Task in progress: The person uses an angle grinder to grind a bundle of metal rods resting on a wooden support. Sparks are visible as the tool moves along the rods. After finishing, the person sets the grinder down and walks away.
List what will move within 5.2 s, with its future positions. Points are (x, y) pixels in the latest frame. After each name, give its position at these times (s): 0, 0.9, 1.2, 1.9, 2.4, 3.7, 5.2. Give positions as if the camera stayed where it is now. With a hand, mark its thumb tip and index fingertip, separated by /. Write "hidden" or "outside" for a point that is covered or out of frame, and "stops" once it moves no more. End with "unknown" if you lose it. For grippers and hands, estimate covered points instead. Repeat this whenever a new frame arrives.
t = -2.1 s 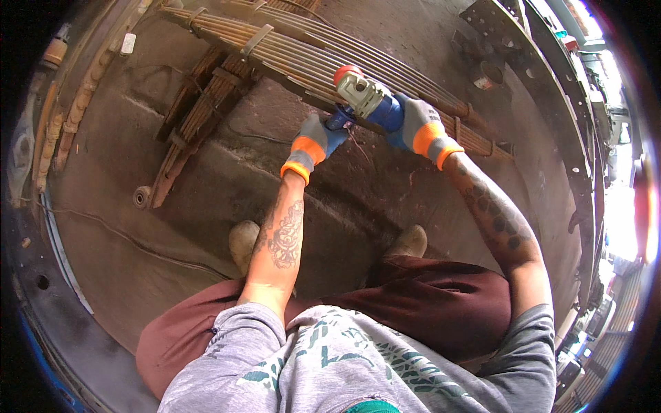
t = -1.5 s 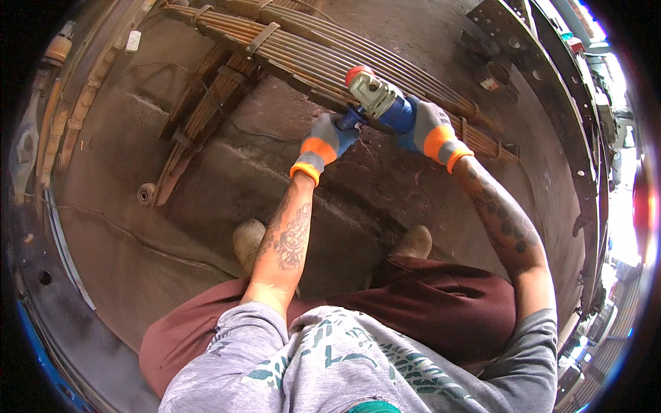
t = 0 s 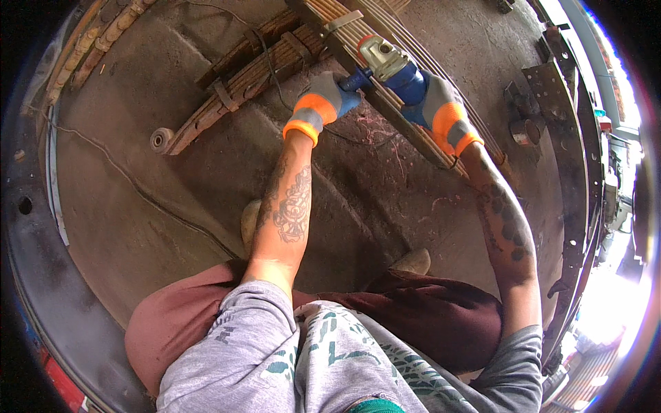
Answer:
blue and silver angle grinder: (396, 69) (383, 72) (394, 78) (390, 70) (387, 68) (414, 101) (411, 97)
left hand: (355, 95)/(344, 93) (346, 97)/(333, 93) (351, 99)/(336, 98) (347, 93)/(338, 89) (346, 88)/(337, 87) (369, 117)/(362, 113) (367, 112)/(359, 109)
right hand: (408, 106)/(411, 84) (394, 109)/(400, 91) (407, 107)/(411, 97) (397, 107)/(408, 91) (392, 106)/(402, 85) (417, 139)/(425, 115) (417, 136)/(425, 116)

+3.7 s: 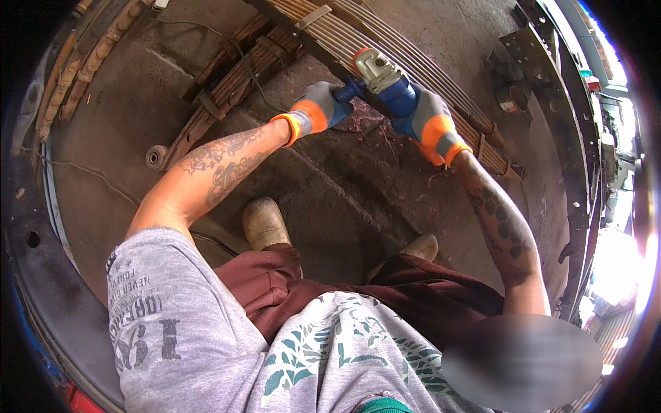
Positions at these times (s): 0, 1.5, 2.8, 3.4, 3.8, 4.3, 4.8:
left hand: (348, 107)/(340, 103) (345, 102)/(337, 100) (347, 103)/(337, 103) (338, 107)/(331, 105) (361, 105)/(353, 105) (359, 103)/(351, 104) (368, 93)/(348, 105)

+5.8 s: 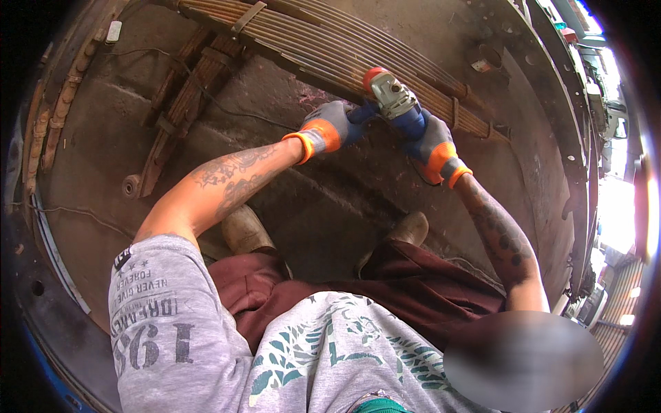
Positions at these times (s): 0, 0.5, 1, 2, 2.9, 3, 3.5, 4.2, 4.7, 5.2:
left hand: (373, 114)/(355, 122) (358, 124)/(350, 123) (353, 121)/(346, 122) (361, 120)/(349, 124) (368, 126)/(353, 124) (368, 126)/(353, 124) (362, 119)/(350, 122) (365, 121)/(352, 125) (357, 126)/(347, 123) (349, 123)/(341, 119)

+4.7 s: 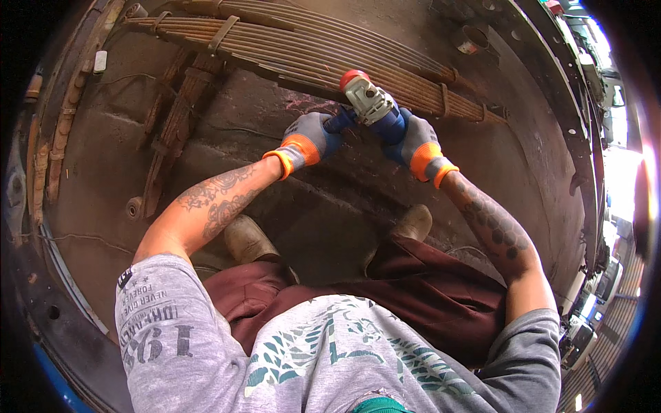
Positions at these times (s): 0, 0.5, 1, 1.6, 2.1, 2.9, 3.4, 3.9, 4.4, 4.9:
left hand: (340, 134)/(330, 132) (333, 132)/(325, 129) (337, 129)/(331, 128) (334, 131)/(327, 130) (346, 127)/(335, 131) (345, 125)/(336, 126) (348, 120)/(339, 123) (335, 128)/(329, 124) (339, 124)/(331, 124) (349, 122)/(337, 126)
right hand: (385, 142)/(391, 120) (381, 139)/(383, 111) (380, 144)/(386, 114) (382, 136)/(382, 108) (384, 132)/(386, 109) (383, 133)/(385, 105) (383, 133)/(388, 107) (381, 133)/(383, 106) (380, 134)/(385, 108) (380, 134)/(388, 111)

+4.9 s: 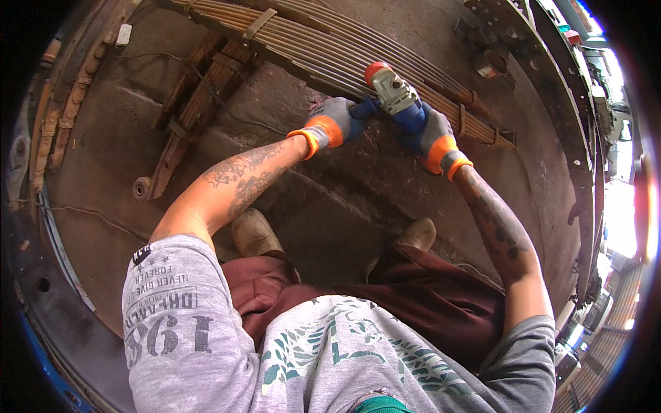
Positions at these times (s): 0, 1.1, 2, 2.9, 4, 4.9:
blue and silver angle grinder: (401, 102) (401, 99) (394, 92) (398, 97) (378, 97) (377, 101)
left hand: (369, 114)/(355, 118) (367, 107)/(349, 113) (357, 106)/(345, 105) (357, 108)/(349, 107) (344, 104)/(335, 109) (345, 113)/(337, 114)
right hand: (398, 130)/(407, 109) (397, 132)/(407, 110) (397, 128)/(403, 105) (400, 126)/(403, 110) (378, 129)/(388, 107) (382, 127)/(390, 110)

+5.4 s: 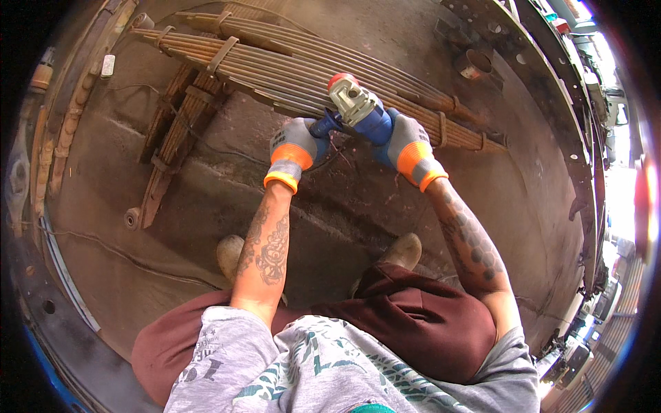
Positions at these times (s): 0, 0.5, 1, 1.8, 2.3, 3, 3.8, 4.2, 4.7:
blue and silver angle grinder: (364, 113) (394, 125) (386, 122) (401, 139) (391, 135) (377, 129) (415, 150) (407, 146) (384, 143)
left hand: (329, 130)/(324, 131) (360, 135)/(349, 138) (349, 136)/(339, 136) (368, 145)/(357, 149) (358, 144)/(347, 147) (343, 146)/(334, 145) (383, 156)/(370, 160) (371, 159)/(360, 160) (346, 157)/(336, 153)
right hand: (375, 145)/(385, 121) (395, 158)/(404, 137) (392, 149)/(397, 132) (398, 167)/(409, 150) (392, 167)/(403, 146) (390, 163)/(398, 133) (415, 182)/(427, 160) (411, 182)/(422, 155) (395, 177)/(405, 142)

